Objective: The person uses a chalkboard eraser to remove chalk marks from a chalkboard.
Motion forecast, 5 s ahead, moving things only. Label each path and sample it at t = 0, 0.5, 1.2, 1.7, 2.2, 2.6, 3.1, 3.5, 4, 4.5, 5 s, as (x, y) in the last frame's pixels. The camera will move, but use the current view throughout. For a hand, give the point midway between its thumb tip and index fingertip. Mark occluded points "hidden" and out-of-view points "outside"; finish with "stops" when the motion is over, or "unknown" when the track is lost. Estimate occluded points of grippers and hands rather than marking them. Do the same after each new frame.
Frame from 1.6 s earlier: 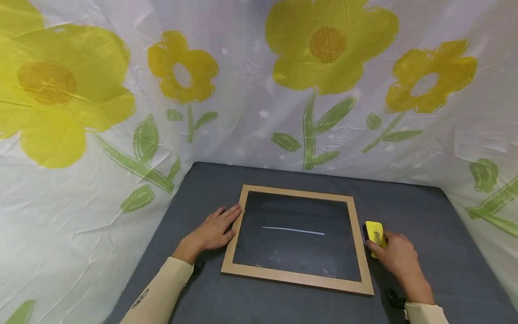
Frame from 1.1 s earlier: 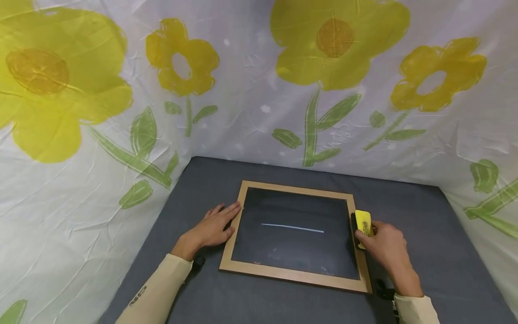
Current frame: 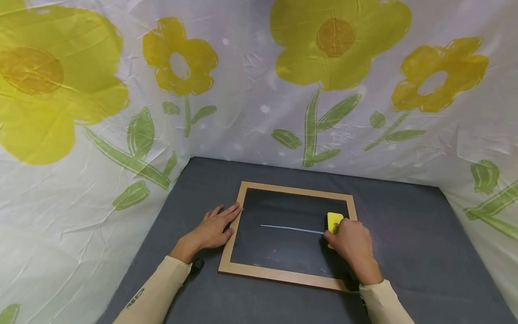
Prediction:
yellow chalkboard eraser: (335, 230) (319, 228) (295, 224) (276, 223) (257, 223) (257, 223) (264, 223) (278, 224) (309, 229) (336, 234) (346, 237)
right hand: (329, 235) (312, 231) (287, 223) (267, 223) (250, 223) (249, 224) (256, 223) (271, 225) (303, 230) (329, 236) (340, 237)

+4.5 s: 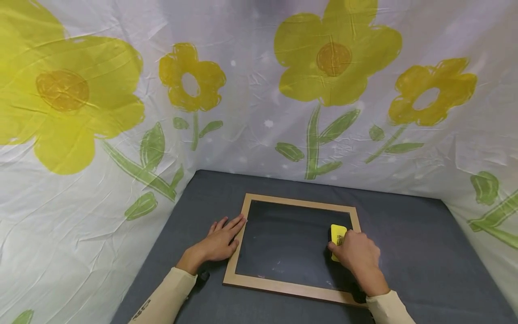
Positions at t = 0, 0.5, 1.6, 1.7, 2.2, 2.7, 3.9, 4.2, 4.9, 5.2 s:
yellow chalkboard eraser: (339, 243) (350, 246) (325, 243) (321, 242) (300, 240) (285, 238) (264, 236) (265, 236) (272, 237) (279, 237)
right hand: (333, 246) (344, 247) (317, 243) (313, 242) (291, 240) (276, 238) (256, 235) (256, 235) (264, 235) (272, 236)

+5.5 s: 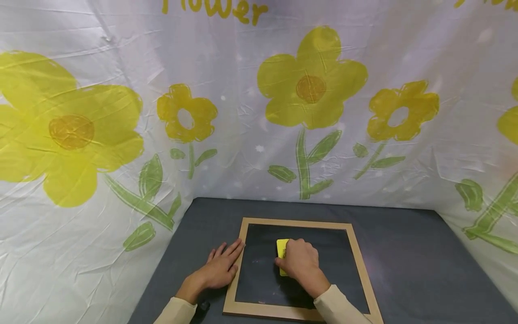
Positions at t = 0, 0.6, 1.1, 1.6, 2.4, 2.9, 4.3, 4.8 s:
yellow chalkboard eraser: (285, 257) (313, 259) (335, 261) (349, 263) (347, 264) (340, 264) (310, 260) (297, 258)
right hand: (278, 258) (307, 259) (328, 260) (341, 264) (340, 264) (332, 263) (301, 259) (288, 257)

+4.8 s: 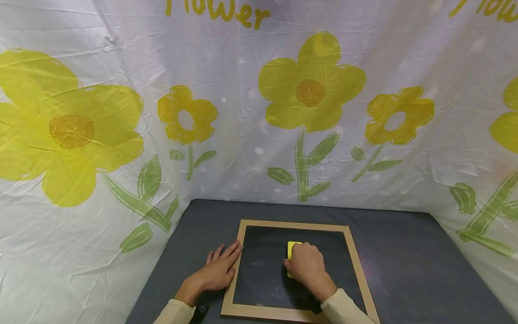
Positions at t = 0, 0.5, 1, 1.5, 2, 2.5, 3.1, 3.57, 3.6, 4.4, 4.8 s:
yellow chalkboard eraser: (295, 260) (280, 259) (267, 259) (263, 259) (258, 259) (255, 259) (255, 259) (258, 259) (258, 259) (274, 260) (283, 260)
right hand: (286, 259) (272, 258) (259, 259) (254, 258) (249, 258) (246, 257) (247, 258) (249, 257) (250, 257) (267, 258) (277, 259)

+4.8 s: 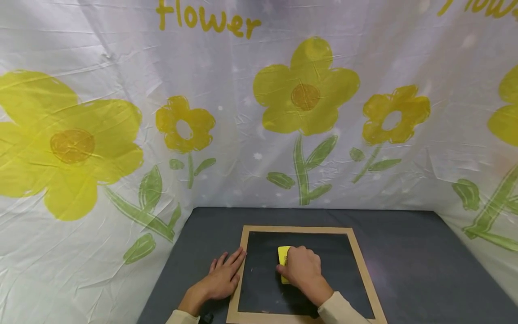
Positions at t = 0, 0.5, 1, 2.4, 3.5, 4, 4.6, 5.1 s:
yellow chalkboard eraser: (287, 265) (304, 265) (321, 266) (350, 269) (319, 266) (303, 266) (287, 265) (275, 265)
right hand: (280, 264) (297, 264) (315, 265) (343, 268) (310, 265) (295, 265) (278, 265) (266, 265)

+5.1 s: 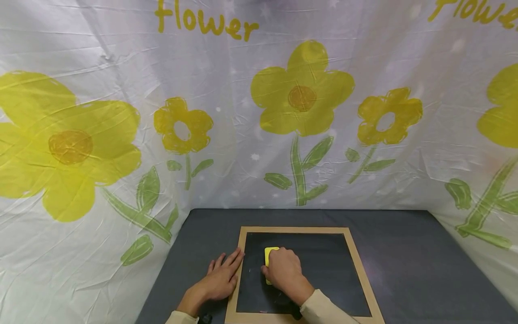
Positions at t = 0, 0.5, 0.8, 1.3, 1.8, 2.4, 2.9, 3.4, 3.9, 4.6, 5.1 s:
yellow chalkboard eraser: (273, 265) (261, 267) (258, 267) (259, 268) (261, 268) (274, 267) (288, 267) (306, 266) (327, 267) (348, 270) (347, 269)
right hand: (264, 265) (253, 266) (250, 266) (251, 266) (253, 265) (267, 267) (282, 266) (300, 264) (320, 266) (341, 269) (340, 270)

